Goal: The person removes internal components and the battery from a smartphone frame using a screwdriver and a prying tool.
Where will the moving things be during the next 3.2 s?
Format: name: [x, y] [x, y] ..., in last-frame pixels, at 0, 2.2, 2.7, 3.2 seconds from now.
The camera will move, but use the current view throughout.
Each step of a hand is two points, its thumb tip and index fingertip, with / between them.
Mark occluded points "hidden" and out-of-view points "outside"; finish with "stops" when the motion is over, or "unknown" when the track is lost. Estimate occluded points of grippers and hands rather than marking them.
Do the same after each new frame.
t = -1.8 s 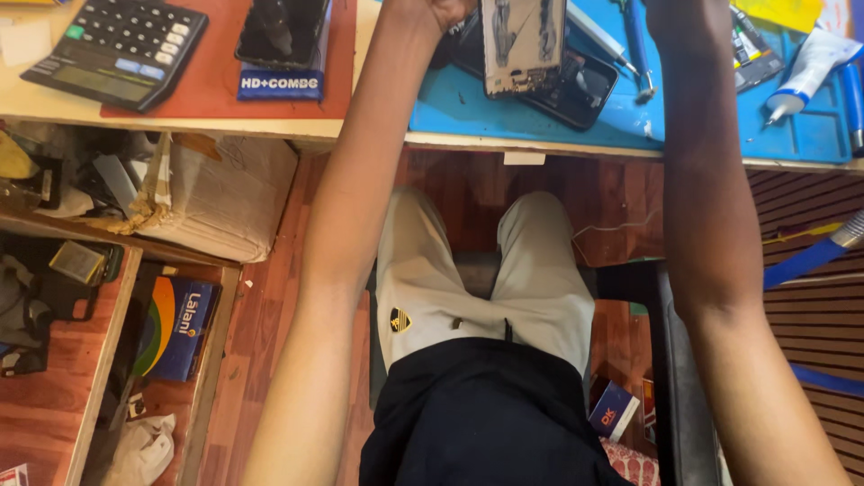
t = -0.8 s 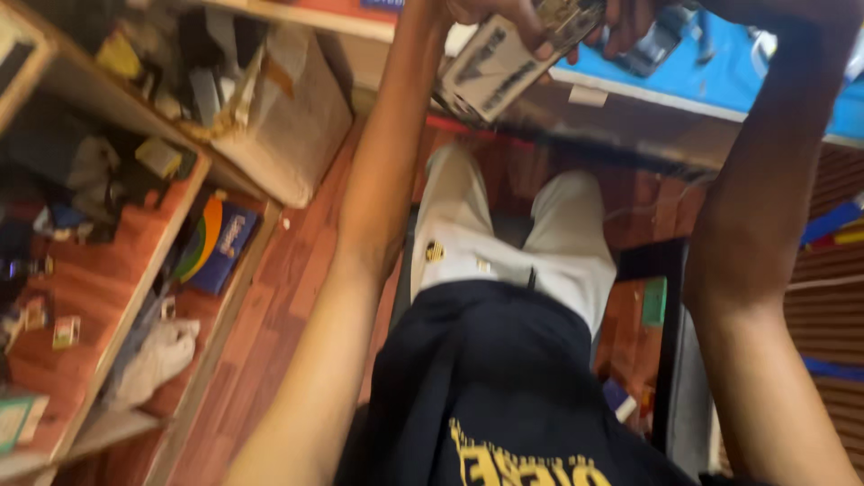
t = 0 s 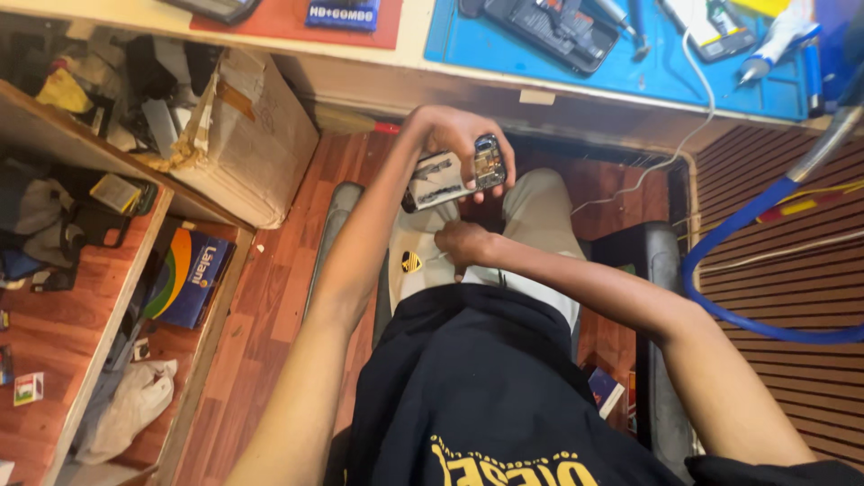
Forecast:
opened smartphone frame: [455, 173] outside outside outside
left hand: [467, 190]/[508, 185] outside outside outside

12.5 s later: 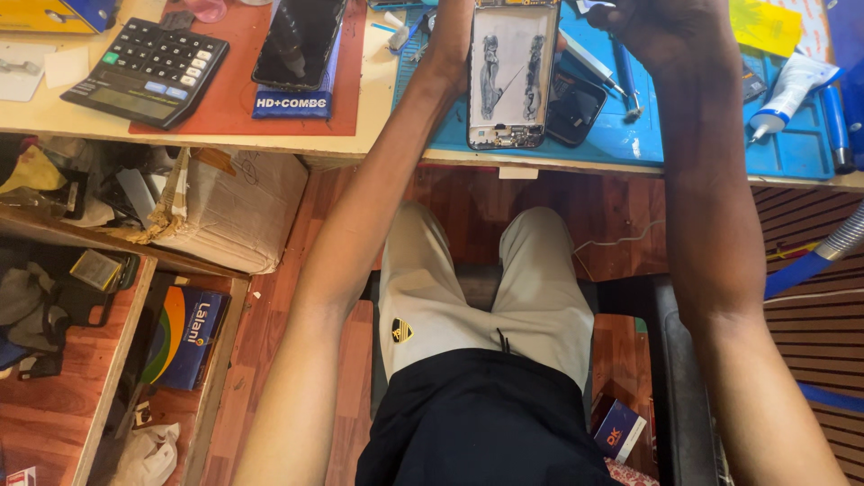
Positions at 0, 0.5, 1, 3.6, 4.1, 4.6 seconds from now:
opened smartphone frame: [510, 65] [507, 66] [506, 60] [504, 52] [504, 47] [503, 41]
left hand: outside/[547, 22] outside/[549, 2] outside outside/[535, 8] outside outside

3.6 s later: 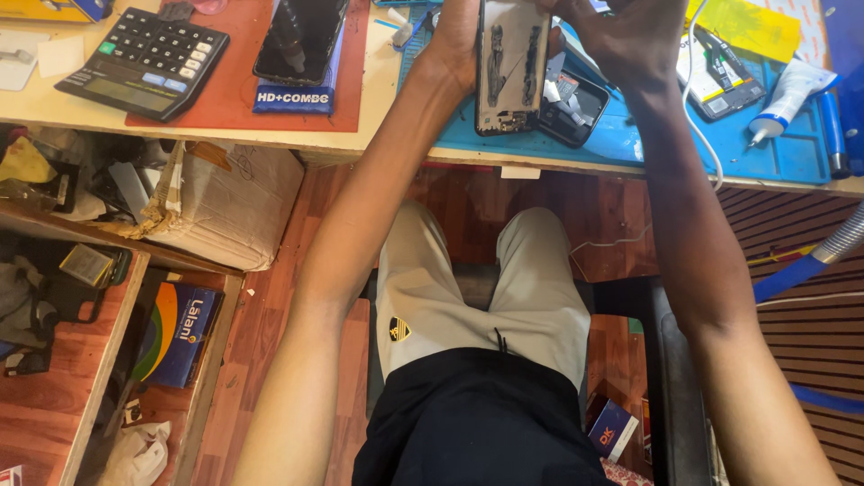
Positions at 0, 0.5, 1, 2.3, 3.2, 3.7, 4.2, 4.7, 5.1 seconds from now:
opened smartphone frame: [512, 54] [513, 49] [513, 42] [519, 49] [518, 37] [523, 47] [519, 48] stops
left hand: outside/[544, 10] outside/[539, 2] outside outside outside outside outside outside outside

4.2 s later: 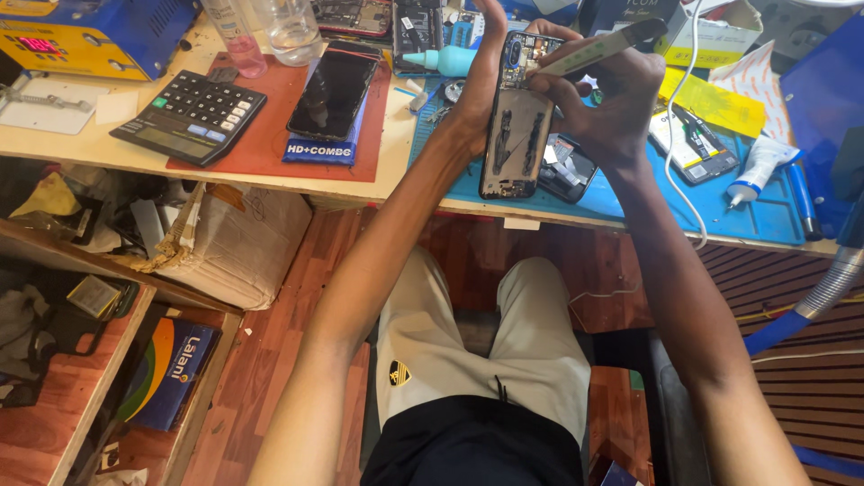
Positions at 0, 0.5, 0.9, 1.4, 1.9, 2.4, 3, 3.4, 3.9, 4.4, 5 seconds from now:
opened smartphone frame: [520, 116] [518, 120] [516, 116] [516, 111] [509, 105] [516, 97] [507, 105] [509, 125] [514, 140] stops
flat metal tweezers: [598, 49] [581, 45] [612, 42] [623, 25] hidden hidden hidden hidden hidden hidden hidden
long dark grey screwdriver: hidden hidden hidden hidden [571, 117] [595, 90] [634, 45] [643, 38] [638, 51] [673, 56] [672, 61]
left hand: [477, 15]/[570, 44] [480, 18]/[570, 48] [477, 7]/[577, 42] [473, 5]/[571, 38] [445, 10]/[523, 25] [473, 6]/[554, 12] [475, 8]/[540, 33] [502, 12]/[556, 58] [520, 19]/[567, 53] [523, 24]/[571, 62] [519, 21]/[565, 58]
right hand: [538, 74]/[546, 61] [528, 76]/[533, 58] [551, 64]/[559, 48] [615, 33]/[619, 48] [611, 95]/[615, 84] [577, 83]/[587, 94] [668, 20]/[648, 14] [666, 17]/[654, 30] [643, 52]/[650, 24] [617, 71]/[643, 34] [605, 82]/[627, 46]

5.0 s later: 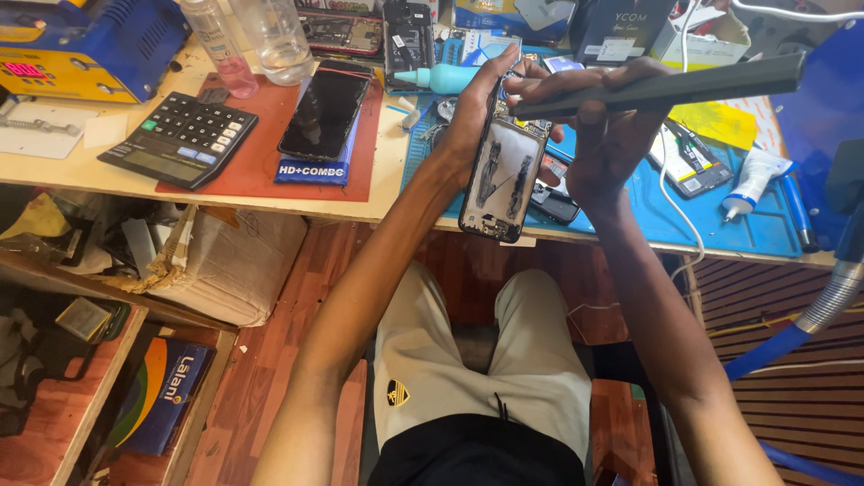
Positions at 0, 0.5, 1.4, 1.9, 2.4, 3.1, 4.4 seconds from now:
opened smartphone frame: [505, 162] [506, 161] [508, 164] [508, 166] [506, 169] [506, 168] [491, 139]
long dark grey screwdriver: [657, 90] [660, 92] [642, 90] [657, 96] [655, 100] [658, 98] [689, 63]
left hand: [505, 47]/[552, 80] [504, 48]/[552, 85] [505, 61]/[554, 99] [511, 63]/[558, 91] [509, 62]/[544, 90] [509, 63]/[545, 92] [498, 43]/[542, 82]
right hand: [591, 111]/[612, 74] [592, 116]/[612, 81] [589, 106]/[607, 83] [602, 107]/[617, 86] [604, 114]/[619, 87] [608, 110]/[625, 82] [643, 77]/[662, 46]

